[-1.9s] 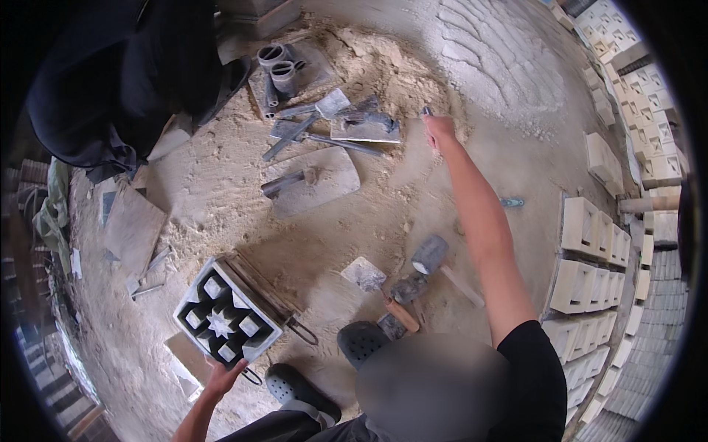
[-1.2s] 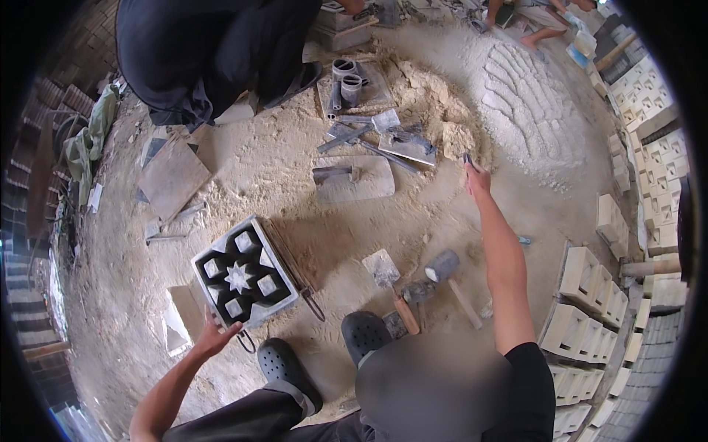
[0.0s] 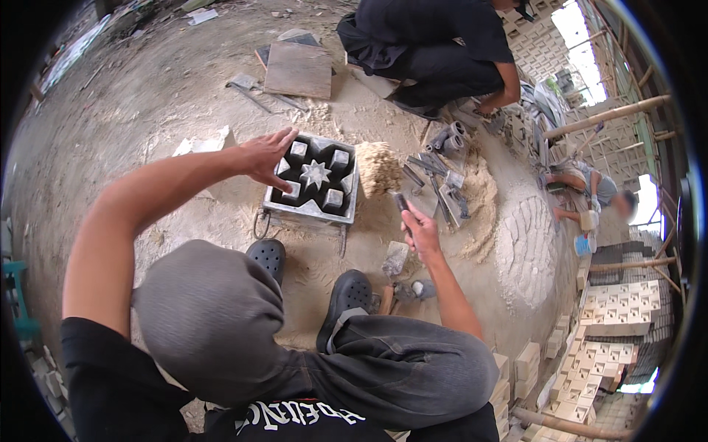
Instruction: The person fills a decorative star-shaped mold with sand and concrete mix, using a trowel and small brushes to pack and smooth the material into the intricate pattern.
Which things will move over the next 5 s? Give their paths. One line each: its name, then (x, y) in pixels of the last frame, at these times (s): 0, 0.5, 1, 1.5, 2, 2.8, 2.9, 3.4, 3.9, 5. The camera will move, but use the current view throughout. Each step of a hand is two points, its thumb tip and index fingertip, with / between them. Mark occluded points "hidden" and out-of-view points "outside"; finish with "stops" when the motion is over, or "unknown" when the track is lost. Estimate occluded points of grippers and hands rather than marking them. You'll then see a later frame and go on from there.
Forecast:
square-bladed metal trowel with dark handle: (389, 185) (332, 189) (335, 186) (332, 188) (329, 188) (340, 174) (342, 177) (327, 181) (318, 188) (344, 168)
left hand: (288, 192)/(295, 128) (311, 204)/(292, 144) (311, 203)/(294, 146) (311, 200)/(292, 146) (310, 198)/(293, 144) (311, 181)/(303, 143) (312, 181)/(302, 150) (281, 185)/(275, 162) (298, 222)/(266, 176) (319, 236)/(312, 191)
right hand: (404, 213)/(404, 201) (351, 212)/(351, 201) (353, 208)/(355, 198) (352, 206)/(353, 197) (351, 207)/(352, 197) (357, 204)/(359, 189) (359, 207)/(362, 191) (347, 214)/(348, 196) (351, 219)/(345, 200) (367, 209)/(363, 191)

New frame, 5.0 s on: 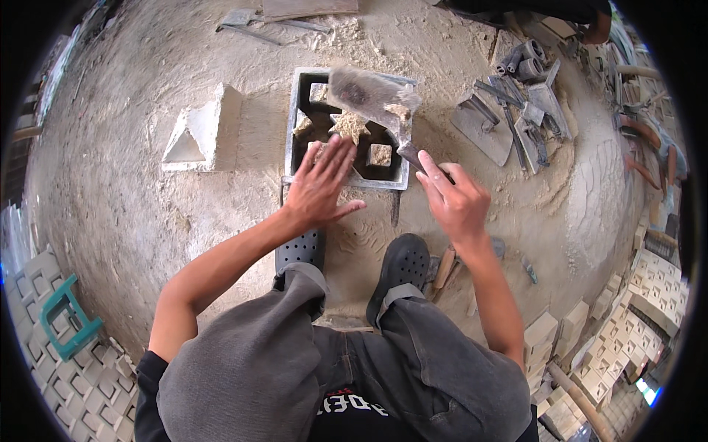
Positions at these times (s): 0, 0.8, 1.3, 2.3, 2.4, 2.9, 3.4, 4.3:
square-bladed metal trowel with dark handle: (392, 117) (425, 104) (400, 90) (423, 129) (410, 139) (498, 195) (538, 233) (551, 153)
left hand: (365, 204)/(351, 145) (334, 105)/(302, 73) (389, 177)/(386, 124) (374, 175)/(357, 125) (377, 203)/(369, 151) (399, 180)/(413, 129) (320, 163)/(343, 108) (373, 199)/(389, 146)
right hand: (427, 175)/(422, 154) (434, 163)/(444, 137) (423, 139)/(427, 116) (433, 185)/(443, 165) (425, 193)/(434, 170) (498, 228)/(499, 223) (538, 252)/(536, 250) (548, 155)/(540, 160)

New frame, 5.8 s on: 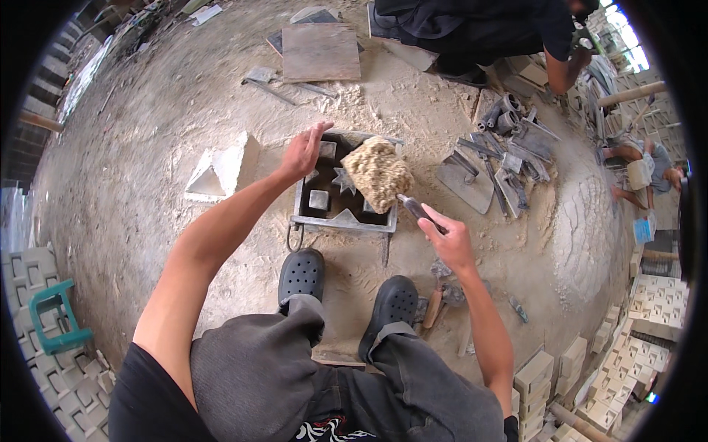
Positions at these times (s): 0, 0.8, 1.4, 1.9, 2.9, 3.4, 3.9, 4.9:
square-bladed metal trowel with dark handle: (392, 189) (377, 184) (370, 187) (367, 191) (378, 181) (377, 180) (361, 188) (379, 154)
left hand: (320, 125)/(331, 125) (333, 138)/(342, 133) (337, 150)/(340, 137) (339, 151)/(341, 139) (341, 129)/(345, 125) (331, 125)/(345, 131) (326, 137)/(333, 134) (347, 143)/(341, 123)
right hand: (421, 222)/(426, 209) (400, 208)/(404, 195) (392, 209)/(395, 198) (395, 210)/(395, 198) (398, 216)/(401, 199) (401, 216)/(403, 198) (393, 217)/(395, 201) (403, 179)/(407, 169)

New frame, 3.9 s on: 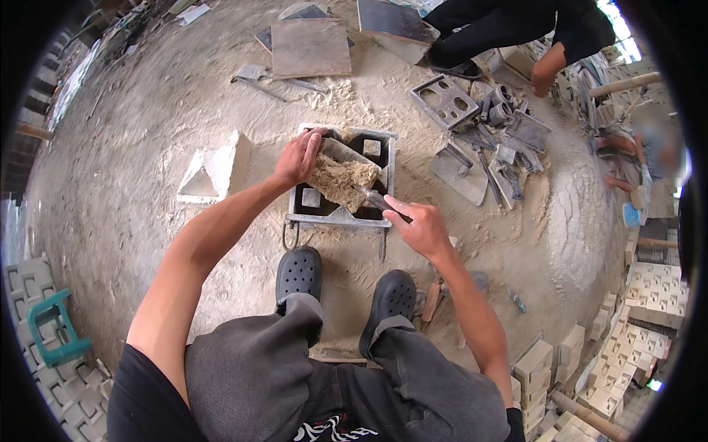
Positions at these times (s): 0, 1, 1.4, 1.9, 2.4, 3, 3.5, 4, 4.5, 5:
square-bladed metal trowel with dark handle: (355, 185) (372, 149) (401, 158) (402, 161) (403, 168) (390, 193) (390, 191) (382, 184) (374, 192) (423, 202)
left hand: (317, 134)/(324, 130) (339, 139)/(332, 119) (370, 150)/(368, 125) (372, 156)/(373, 125) (368, 155)/(372, 130) (347, 188)/(339, 153) (372, 227)/(367, 185) (376, 235)/(393, 195) (340, 184)/(345, 147) (364, 236)/(354, 198)
right hand: (388, 213)/(390, 196) (397, 174)/(400, 164) (412, 200)/(419, 183) (399, 220)/(407, 192) (397, 234)/(404, 197) (407, 267)/(399, 232) (409, 263)/(403, 231) (398, 265)/(394, 235) (396, 244)/(396, 229) (439, 258)/(440, 243)

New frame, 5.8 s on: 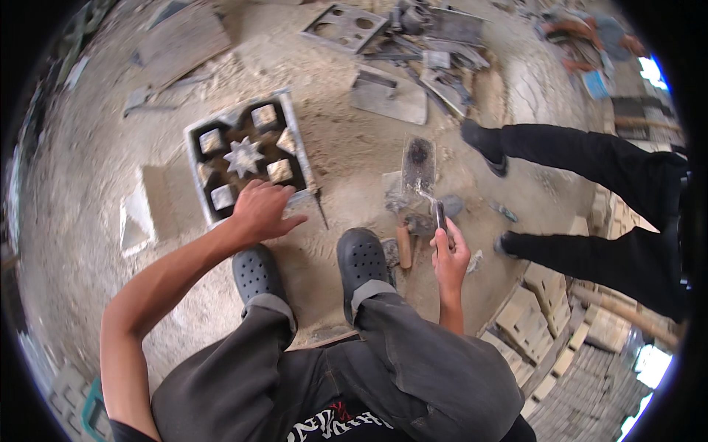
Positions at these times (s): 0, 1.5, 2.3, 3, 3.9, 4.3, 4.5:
square-bladed metal trowel with dark handle: (421, 183) (491, 138) (342, 166) (358, 168) (385, 167) (405, 183) (401, 185)
left hand: (307, 219)/(288, 198) (291, 221)/(280, 162) (315, 203)/(284, 143) (313, 215)/(300, 174) (321, 224)/(319, 170) (308, 223)/(303, 172) (243, 186)/(201, 152)
right hand: (442, 230)/(445, 219) (501, 170)/(501, 163) (383, 238)/(374, 215) (394, 238)/(392, 214) (411, 231)/(416, 206) (425, 239)/(432, 218) (422, 241)/(428, 220)

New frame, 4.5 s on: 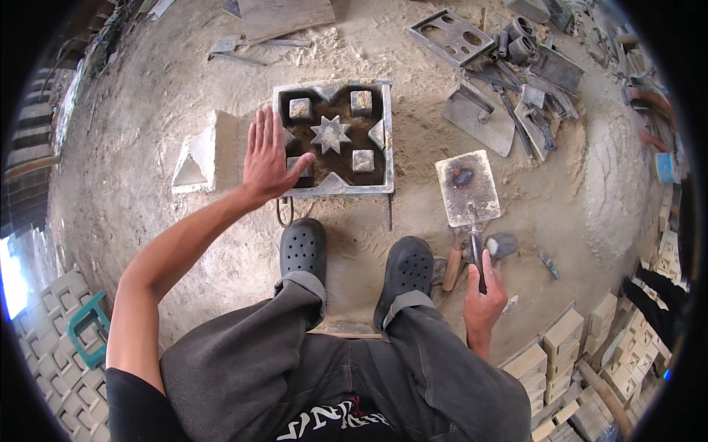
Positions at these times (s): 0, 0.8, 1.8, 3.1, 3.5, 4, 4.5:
square-bladed metal trowel with dark handle: (471, 208) (558, 203) (529, 175) (358, 93) (525, 198) (553, 220) (577, 188)
left hand: (316, 160)/(282, 113) (370, 182)/(368, 122) (253, 69)/(273, 72) (297, 107)/(283, 84) (346, 139)/(324, 92) (338, 140)/(330, 94) (347, 214)/(363, 165)
right hand: (473, 269)/(485, 250) (558, 221)/(560, 222) (538, 230)/(545, 219) (424, 72)/(416, 55) (550, 240)/(552, 230) (556, 240)/(558, 242) (575, 195)/(574, 198)

